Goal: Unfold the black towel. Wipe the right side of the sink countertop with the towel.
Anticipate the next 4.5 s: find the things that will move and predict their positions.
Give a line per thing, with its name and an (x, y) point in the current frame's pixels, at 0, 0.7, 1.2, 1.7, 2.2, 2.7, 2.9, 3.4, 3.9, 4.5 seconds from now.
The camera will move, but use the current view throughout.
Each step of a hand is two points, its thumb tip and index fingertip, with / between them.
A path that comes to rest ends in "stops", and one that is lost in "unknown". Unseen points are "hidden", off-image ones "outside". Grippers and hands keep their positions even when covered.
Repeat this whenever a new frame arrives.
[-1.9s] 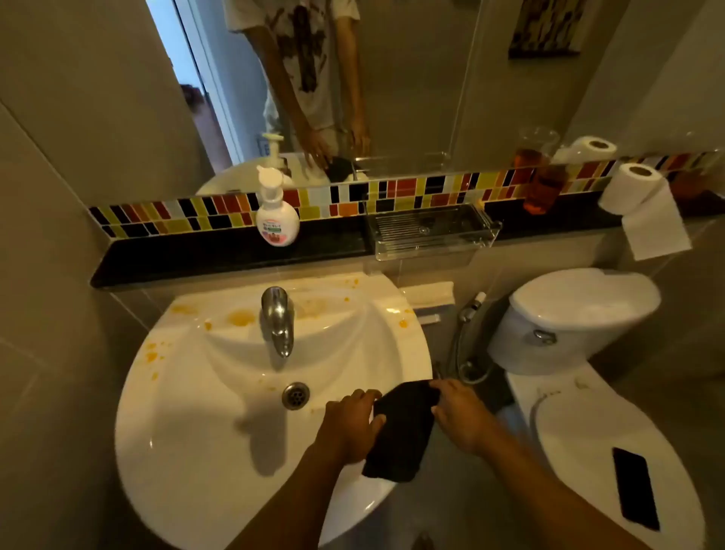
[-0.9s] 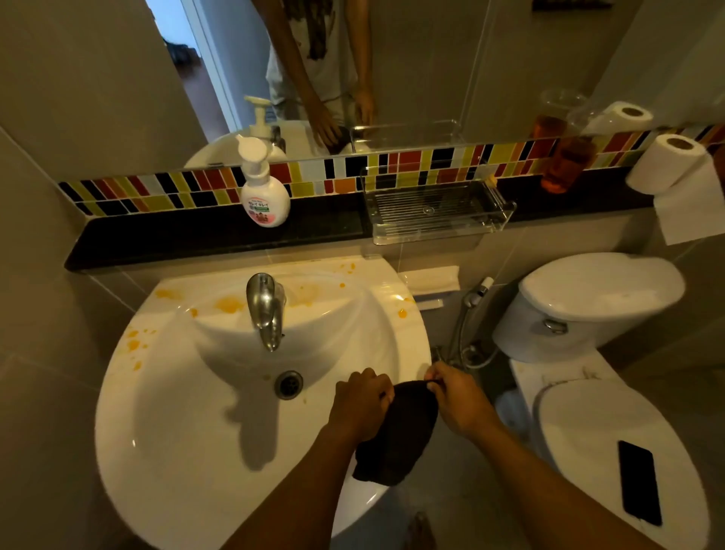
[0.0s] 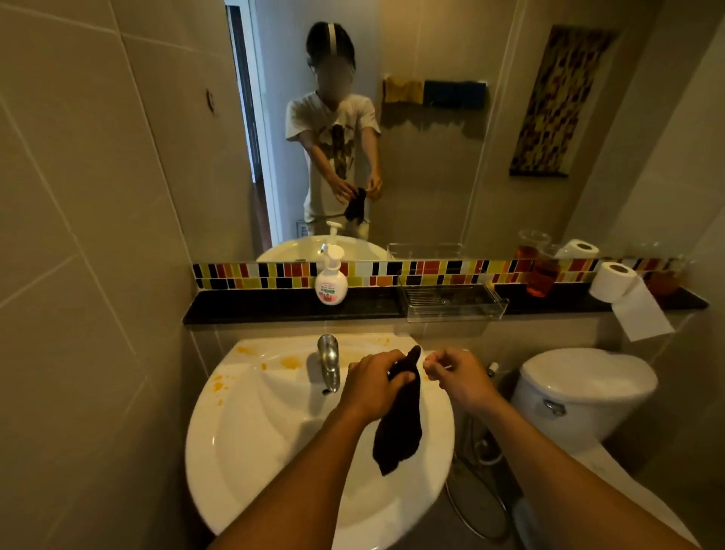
black towel: (399, 417) (383, 412) (430, 457) (445, 478) (439, 478) (452, 468) (462, 464) (474, 403) (447, 410) (429, 458)
left hand: (414, 370)/(411, 363) (374, 355)/(379, 368) (431, 414)/(433, 408) (461, 431)/(461, 429) (440, 411)/(440, 406) (432, 415)/(430, 410) (427, 408)/(425, 400) (408, 341)/(412, 338) (401, 423)/(403, 418) (406, 489)/(394, 491)
right hand: (424, 361)/(424, 364) (400, 349)/(384, 340) (446, 400)/(446, 398) (478, 443)/(466, 438) (457, 442)/(462, 439) (485, 451)/(486, 430) (499, 430)/(501, 424) (526, 353)/(523, 353) (512, 454)/(505, 444) (460, 487)/(458, 481)

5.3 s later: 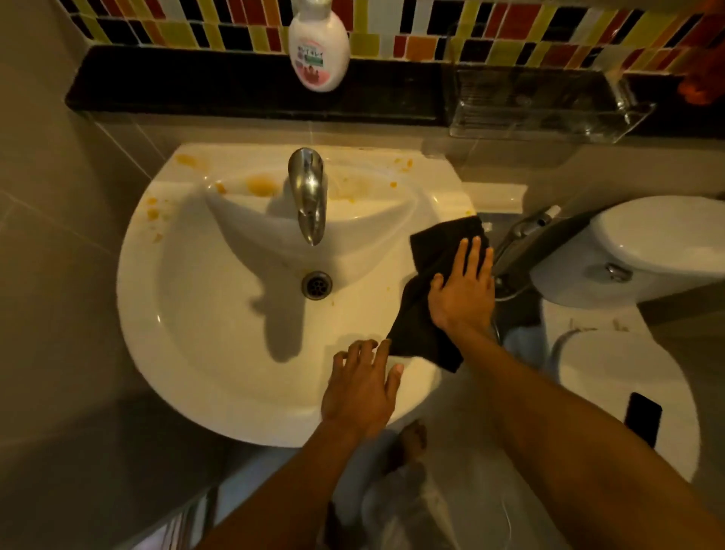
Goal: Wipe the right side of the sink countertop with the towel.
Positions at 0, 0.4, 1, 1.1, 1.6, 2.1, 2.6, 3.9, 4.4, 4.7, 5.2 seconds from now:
black towel: (431, 293) (432, 244) (436, 276) (437, 262) (425, 206) (421, 198) (391, 192) (381, 188) (409, 193) (374, 192) (431, 213)
left hand: (397, 364)/(387, 338) (397, 368)/(389, 350) (393, 337)/(381, 316) (387, 291)/(378, 270) (331, 166)/(316, 142) (327, 166)/(316, 148) stops
right hand: (438, 274)/(468, 242) (431, 220)/(448, 187) (439, 261)/(455, 225) (438, 240)/(450, 205) (401, 184)/(396, 158) (384, 188)/(378, 167) (349, 224)/(338, 206) (358, 191)/(363, 163) (382, 198)/(380, 182) (343, 198)/(336, 181) (438, 227)/(444, 203)

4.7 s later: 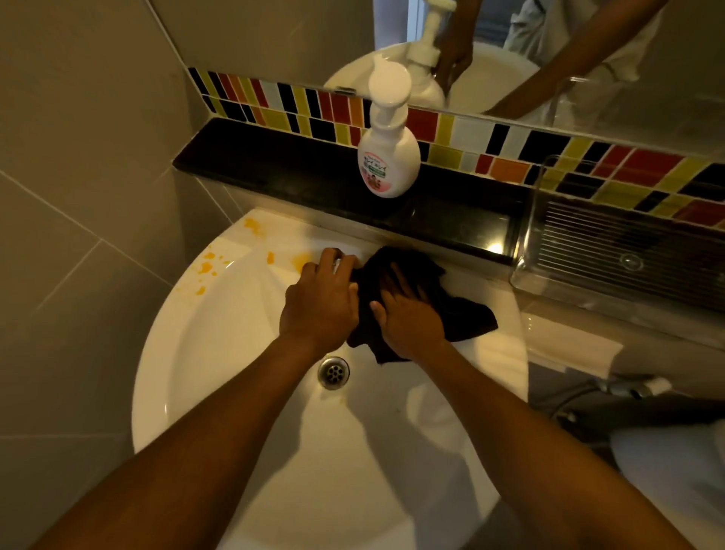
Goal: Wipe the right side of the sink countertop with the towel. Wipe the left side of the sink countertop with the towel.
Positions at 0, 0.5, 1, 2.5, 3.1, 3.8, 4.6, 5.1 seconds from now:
black towel: (415, 304) (469, 355) (470, 338) (415, 308) (409, 331) (372, 408) (56, 482) outside
left hand: (356, 282)/(355, 263) (354, 283)/(352, 261) (356, 283)/(353, 260) (356, 281)/(354, 262) (363, 287)/(352, 245) (347, 378)/(342, 375) outside outside
right hand: (376, 305)/(379, 279) (470, 377)/(491, 347) (475, 345)/(489, 311) (377, 340)/(380, 307) (446, 316)/(458, 288) (397, 362)/(392, 347) (122, 428)/(157, 403) outside/(99, 445)

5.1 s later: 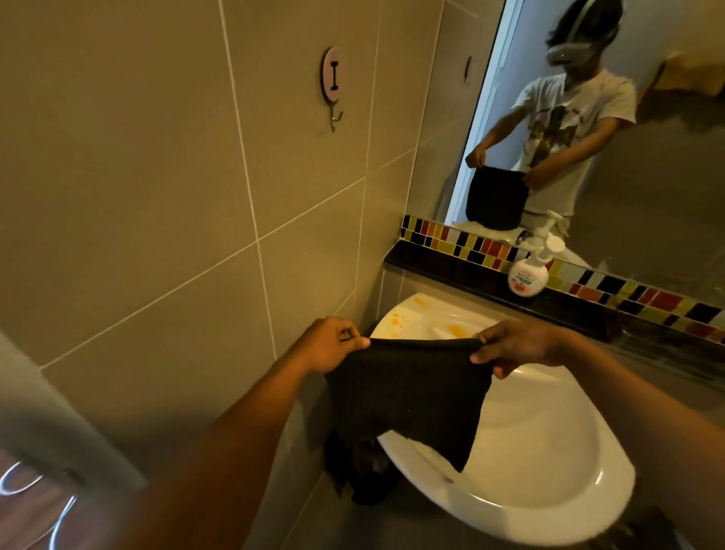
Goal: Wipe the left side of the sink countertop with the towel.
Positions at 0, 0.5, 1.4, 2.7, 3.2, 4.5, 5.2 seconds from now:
black towel: (412, 395) (386, 384) (387, 381) (400, 336) (419, 328) (450, 347) (448, 343)
left hand: (368, 340)/(361, 347) (341, 341)/(336, 347) (348, 356)/(350, 354) (394, 351)/(362, 337) (387, 350)/(368, 334) (390, 355)/(373, 331) (391, 355)/(372, 330)
right hand: (474, 362)/(479, 362) (432, 356)/(439, 353) (367, 364)/(374, 344) (388, 317)/(381, 308) (413, 306)/(412, 294) (447, 336)/(458, 325) (469, 314)/(471, 314)

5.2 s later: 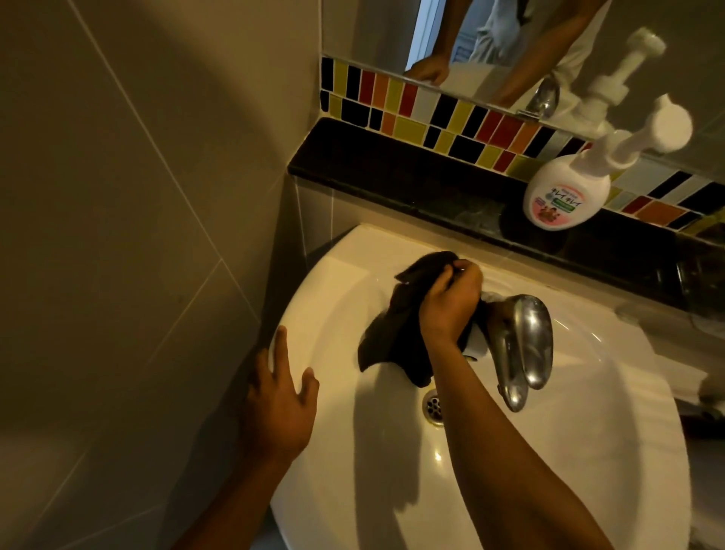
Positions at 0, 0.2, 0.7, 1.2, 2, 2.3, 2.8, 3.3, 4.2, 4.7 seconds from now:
black towel: (415, 320) (424, 314) (429, 322) (433, 327) (435, 329) (439, 322) (441, 321) (451, 323) (441, 345) (422, 408)
left hand: (312, 369)/(274, 327) (314, 371)/(278, 330) (314, 371)/(278, 330) (314, 369)/(277, 326) (311, 370)/(275, 327) (310, 363)/(274, 320) (313, 368)/(277, 326) (311, 370)/(276, 328) (313, 374)/(277, 329) (313, 403)/(285, 360)
right hand: (451, 268)/(453, 264) (455, 260)/(466, 252) (410, 291)/(424, 267) (415, 282)/(425, 277) (395, 328)/(406, 296) (408, 284)/(440, 274) (430, 304)/(449, 286) (397, 285)/(442, 278) (431, 356)/(436, 299) (432, 369)/(428, 355)

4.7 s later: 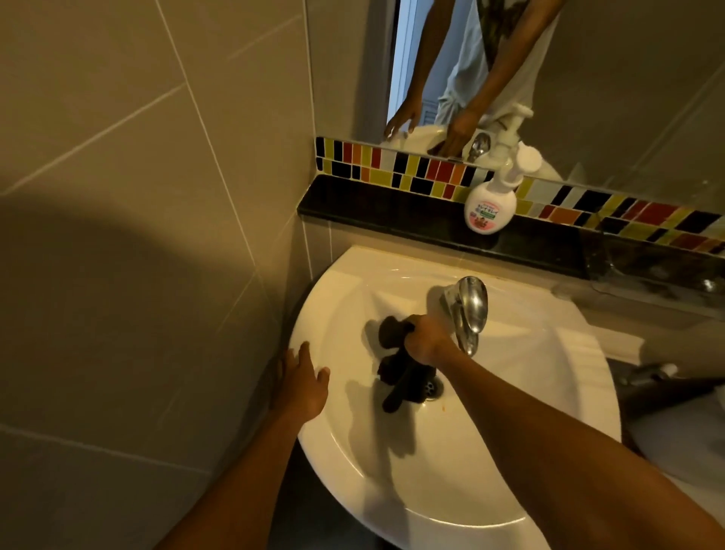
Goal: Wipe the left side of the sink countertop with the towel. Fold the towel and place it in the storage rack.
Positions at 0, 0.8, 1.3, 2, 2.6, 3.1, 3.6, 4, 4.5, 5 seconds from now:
black towel: (406, 365) (438, 430) (583, 410) outside outside outside outside outside outside outside
left hand: (326, 364)/(303, 339) (405, 416)/(404, 414) (506, 424)/(491, 400) (618, 424)/(609, 407) (636, 487)/(619, 460) outside outside outside outside outside
right hand: (409, 334)/(407, 328) (430, 381)/(431, 371) (653, 314)/(618, 294) outside outside outside outside outside outside outside

